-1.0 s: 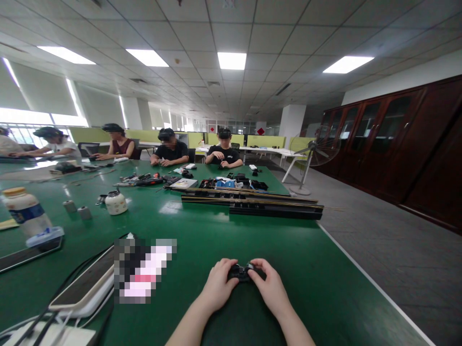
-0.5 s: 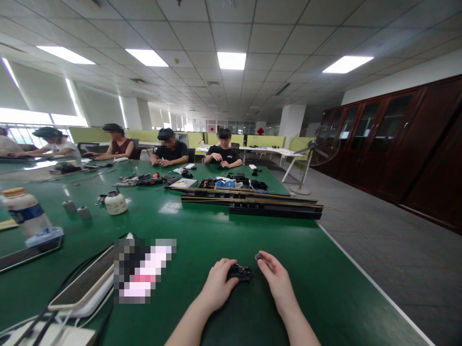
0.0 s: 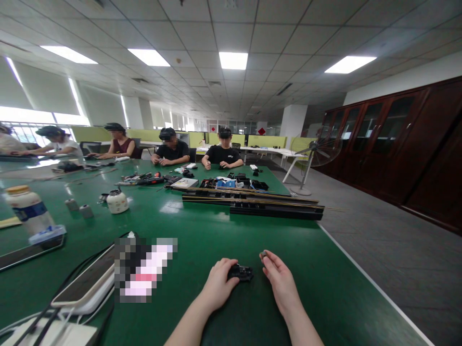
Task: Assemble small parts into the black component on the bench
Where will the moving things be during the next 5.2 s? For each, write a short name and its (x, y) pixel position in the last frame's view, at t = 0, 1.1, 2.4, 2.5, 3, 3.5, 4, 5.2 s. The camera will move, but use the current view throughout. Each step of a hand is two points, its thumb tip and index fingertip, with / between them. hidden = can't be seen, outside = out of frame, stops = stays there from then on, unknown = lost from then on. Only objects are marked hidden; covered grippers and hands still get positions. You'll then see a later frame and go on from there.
small metallic part: (262, 255) (270, 253) (267, 254) (264, 254) (244, 270) stops
right hand: (265, 257)/(264, 251) (274, 254)/(273, 250) (269, 256)/(268, 251) (267, 257)/(266, 252) (248, 273)/(246, 266) (249, 285)/(244, 264) (252, 281)/(247, 264) (245, 284)/(242, 277)

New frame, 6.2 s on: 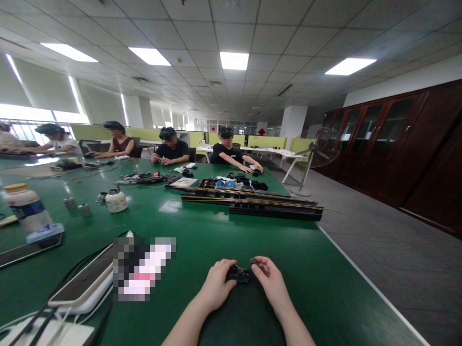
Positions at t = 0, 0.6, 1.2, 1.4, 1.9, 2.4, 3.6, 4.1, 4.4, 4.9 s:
small metallic part: (253, 260) (262, 255) (271, 253) (272, 253) (272, 253) (270, 253) (241, 273) stops
right hand: (252, 264)/(254, 260) (265, 258)/(264, 252) (272, 255)/(273, 252) (274, 255)/(274, 252) (275, 255)/(274, 252) (273, 256)/(272, 253) (245, 282)/(239, 274) (254, 285)/(245, 264) (260, 279)/(250, 265) (258, 278)/(250, 267)

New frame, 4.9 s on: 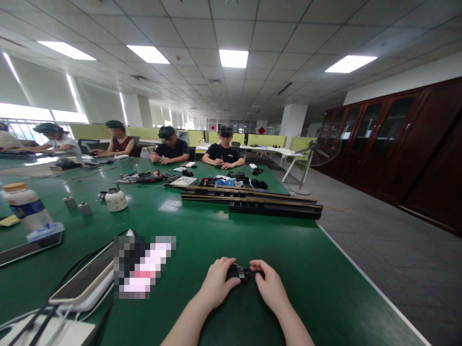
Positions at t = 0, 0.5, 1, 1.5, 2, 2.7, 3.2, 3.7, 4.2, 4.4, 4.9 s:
small metallic part: (241, 272) (242, 272) (242, 273) (241, 272) (250, 264) (266, 252) (272, 252) (273, 253) (266, 253) (260, 254) (243, 269)
right hand: (258, 275)/(249, 265) (255, 270)/(249, 266) (244, 284)/(241, 274) (244, 282)/(241, 275) (249, 267)/(250, 261) (268, 255)/(268, 250) (275, 253)/(273, 251) (275, 252)/(274, 251) (269, 255)/(269, 251) (263, 256)/(263, 251) (245, 273)/(244, 266)

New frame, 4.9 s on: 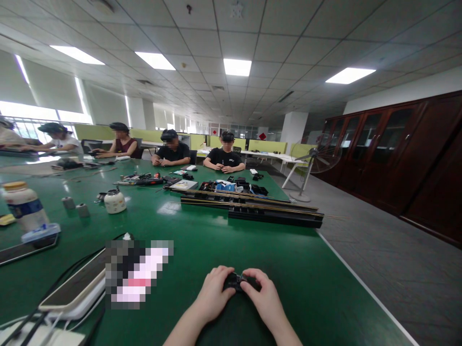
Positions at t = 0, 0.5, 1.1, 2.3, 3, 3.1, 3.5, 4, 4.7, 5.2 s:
small metallic part: (241, 279) (240, 281) (239, 280) (240, 278) (239, 277) (239, 277) (238, 280) (240, 281) (254, 268) (260, 262)
right hand: (243, 283)/(243, 276) (243, 294)/(239, 285) (251, 279)/(247, 270) (253, 279)/(246, 274) (250, 281)/(244, 274) (248, 282)/(243, 274) (244, 294)/(239, 283) (243, 294)/(240, 285) (253, 273)/(255, 267) (261, 266)/(261, 260)

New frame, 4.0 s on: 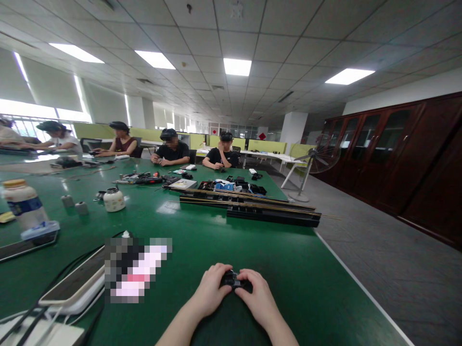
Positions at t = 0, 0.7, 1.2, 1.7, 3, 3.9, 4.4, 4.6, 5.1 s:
small metallic part: (237, 278) (251, 265) (257, 260) (261, 259) (259, 260) (235, 276) stops
right hand: (240, 290)/(237, 282) (250, 270)/(252, 265) (258, 264)/(258, 257) (263, 261)/(263, 256) (261, 263)/(261, 257) (238, 290)/(233, 281) (250, 278)/(247, 266) (252, 274)/(249, 266) (250, 273)/(249, 267)

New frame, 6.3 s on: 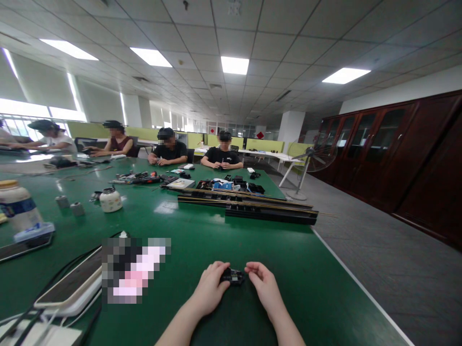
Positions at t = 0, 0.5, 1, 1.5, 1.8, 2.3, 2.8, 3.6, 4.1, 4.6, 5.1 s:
small metallic part: (235, 277) (235, 277) (235, 277) (234, 277) (234, 275) (234, 275) (234, 275) (245, 266) (250, 260) (254, 259) (255, 259)
right hand: (247, 270)/(246, 266) (248, 272)/(246, 267) (247, 272)/(246, 267) (246, 273)/(243, 268) (239, 283)/(237, 275) (240, 287)/(236, 278) (238, 289)/(235, 281) (244, 269)/(244, 266) (251, 264)/(252, 259) (257, 261)/(256, 256) (258, 261)/(257, 256)

